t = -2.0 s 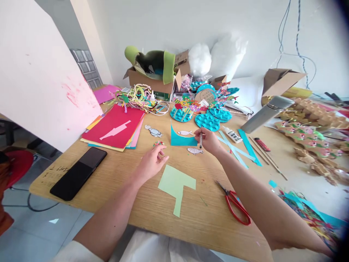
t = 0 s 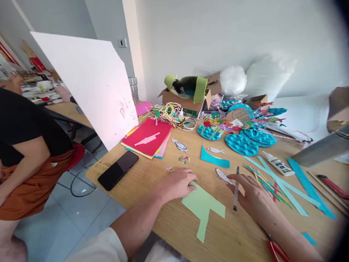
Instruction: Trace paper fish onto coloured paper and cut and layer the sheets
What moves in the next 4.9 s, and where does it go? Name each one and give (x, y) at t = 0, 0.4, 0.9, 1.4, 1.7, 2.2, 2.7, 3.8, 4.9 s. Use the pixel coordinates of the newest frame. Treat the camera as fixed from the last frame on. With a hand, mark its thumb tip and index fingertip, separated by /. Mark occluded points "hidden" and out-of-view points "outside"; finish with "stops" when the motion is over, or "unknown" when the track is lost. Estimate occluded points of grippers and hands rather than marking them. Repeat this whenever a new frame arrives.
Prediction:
pen: (236, 188) (262, 201) (257, 199) (259, 208) (232, 227) (205, 236) (170, 161) (151, 179) (284, 231)
pink paper scrap: (147, 139) (153, 138) (151, 136) (151, 136) (172, 160) (179, 197) (177, 204) (168, 207) (168, 207)
red paper sheet: (148, 136) (148, 136) (148, 136) (148, 136) (148, 136) (148, 136) (148, 136) (139, 143) (190, 204)
light green paper scrap: (203, 204) (203, 204) (203, 204) (203, 204) (200, 204) (179, 208) (182, 207) (181, 212) (181, 212)
left hand: (196, 190)/(198, 185) (156, 148)/(155, 145) (151, 143)/(150, 138) (150, 140)/(148, 139) (160, 161)/(162, 161) (164, 191)/(172, 190) (171, 218)/(179, 200) (119, 159)/(139, 149) (152, 190)/(153, 172)
right hand: (230, 184)/(227, 179) (249, 188)/(248, 184) (247, 188)/(247, 185) (241, 193)/(235, 187) (220, 214)/(212, 206) (197, 229)/(188, 216) (161, 162)/(161, 154) (148, 169)/(145, 164) (239, 202)/(232, 192)

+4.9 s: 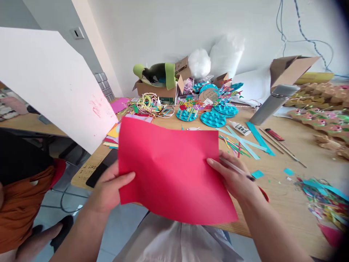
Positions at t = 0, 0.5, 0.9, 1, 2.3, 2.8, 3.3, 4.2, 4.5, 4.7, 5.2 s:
pen: (237, 169) hidden hidden hidden (221, 180) (209, 144) (213, 145) (206, 152) (206, 153) (213, 149) (217, 152)
red paper sheet: (172, 173) (204, 183) (222, 189) (228, 190) (176, 174) stops
white paper fish with scales: (202, 148) (202, 148) (202, 148) (202, 148) (202, 148) (201, 147) (205, 145) (196, 155) (197, 155) stops
small multicoloured paper cutout: (157, 157) (157, 157) (159, 157) (163, 151) (167, 144) stops
left hand: (136, 170)/(137, 157) (166, 190)/(172, 185) (159, 164)/(164, 162) (159, 160)/(166, 160) (153, 147)/(151, 138) (199, 178)/(197, 177) (191, 175)/(193, 179) (198, 167)/(199, 160) (203, 169)/(199, 160) (203, 170)/(200, 159) (204, 171)/(201, 159)

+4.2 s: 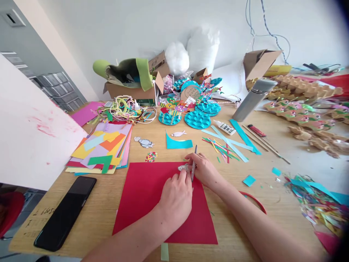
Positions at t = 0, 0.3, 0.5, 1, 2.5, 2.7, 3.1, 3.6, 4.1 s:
pen: (194, 163) (194, 164) (202, 159) (206, 163) (206, 164) (206, 164) (206, 164) (209, 162) (209, 162)
left hand: (187, 186)/(188, 175) (193, 187)/(188, 174) (194, 187)/(188, 173) (195, 189)/(190, 172) (193, 186)/(188, 172) stops
right hand: (192, 165)/(186, 160) (191, 165)/(185, 161) (195, 158)/(193, 155) (202, 162)/(197, 164) (203, 164)/(198, 165) (204, 164)/(198, 165) (204, 164)/(197, 164) (205, 161)/(199, 161) (205, 162)/(199, 161)

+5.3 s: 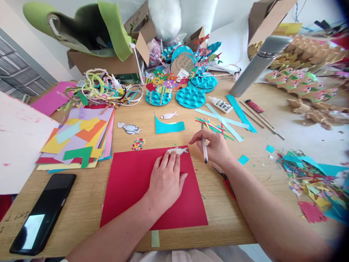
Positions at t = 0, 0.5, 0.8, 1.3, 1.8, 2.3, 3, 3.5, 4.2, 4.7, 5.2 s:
pen: (204, 144) (203, 146) (203, 146) (202, 146) (201, 146) (198, 149) (197, 148) (199, 148) (199, 129) (184, 133) (173, 132)
right hand: (199, 142)/(192, 143) (198, 144)/(191, 145) (198, 144)/(191, 145) (198, 146)/(191, 146) (198, 145)/(190, 146) (195, 149)/(188, 150) (194, 149)/(189, 150) (195, 148)/(189, 148) (199, 120)/(190, 129) (170, 135)/(175, 141) (165, 138)/(170, 142)

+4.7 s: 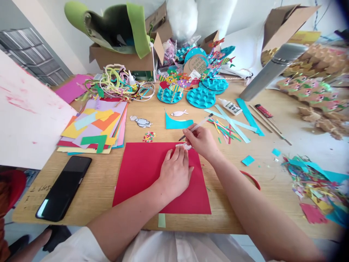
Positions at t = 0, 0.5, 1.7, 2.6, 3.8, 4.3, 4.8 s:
pen: (195, 128) (185, 127) (183, 128) (185, 128) (190, 126) (195, 129) (196, 131)
right hand: (182, 129)/(186, 136) (176, 132)/(180, 136) (176, 133)/(178, 136) (178, 132)/(180, 136) (182, 134)/(185, 136) (185, 135)/(187, 138) (187, 134)/(189, 138)

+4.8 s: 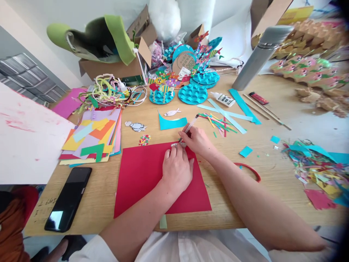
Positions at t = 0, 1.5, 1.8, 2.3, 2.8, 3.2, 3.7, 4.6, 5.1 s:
pen: (188, 129) (192, 126) (193, 126) (192, 126) (193, 126) (193, 125) (192, 128) (198, 127) (199, 126)
right hand: (180, 133)/(183, 137) (185, 129)/(188, 134) (185, 130)/(187, 134) (184, 130)/(186, 134) (185, 130)/(187, 134) (185, 131)/(188, 135) (185, 133)/(188, 136) (190, 132)/(192, 135) (192, 131)/(193, 135)

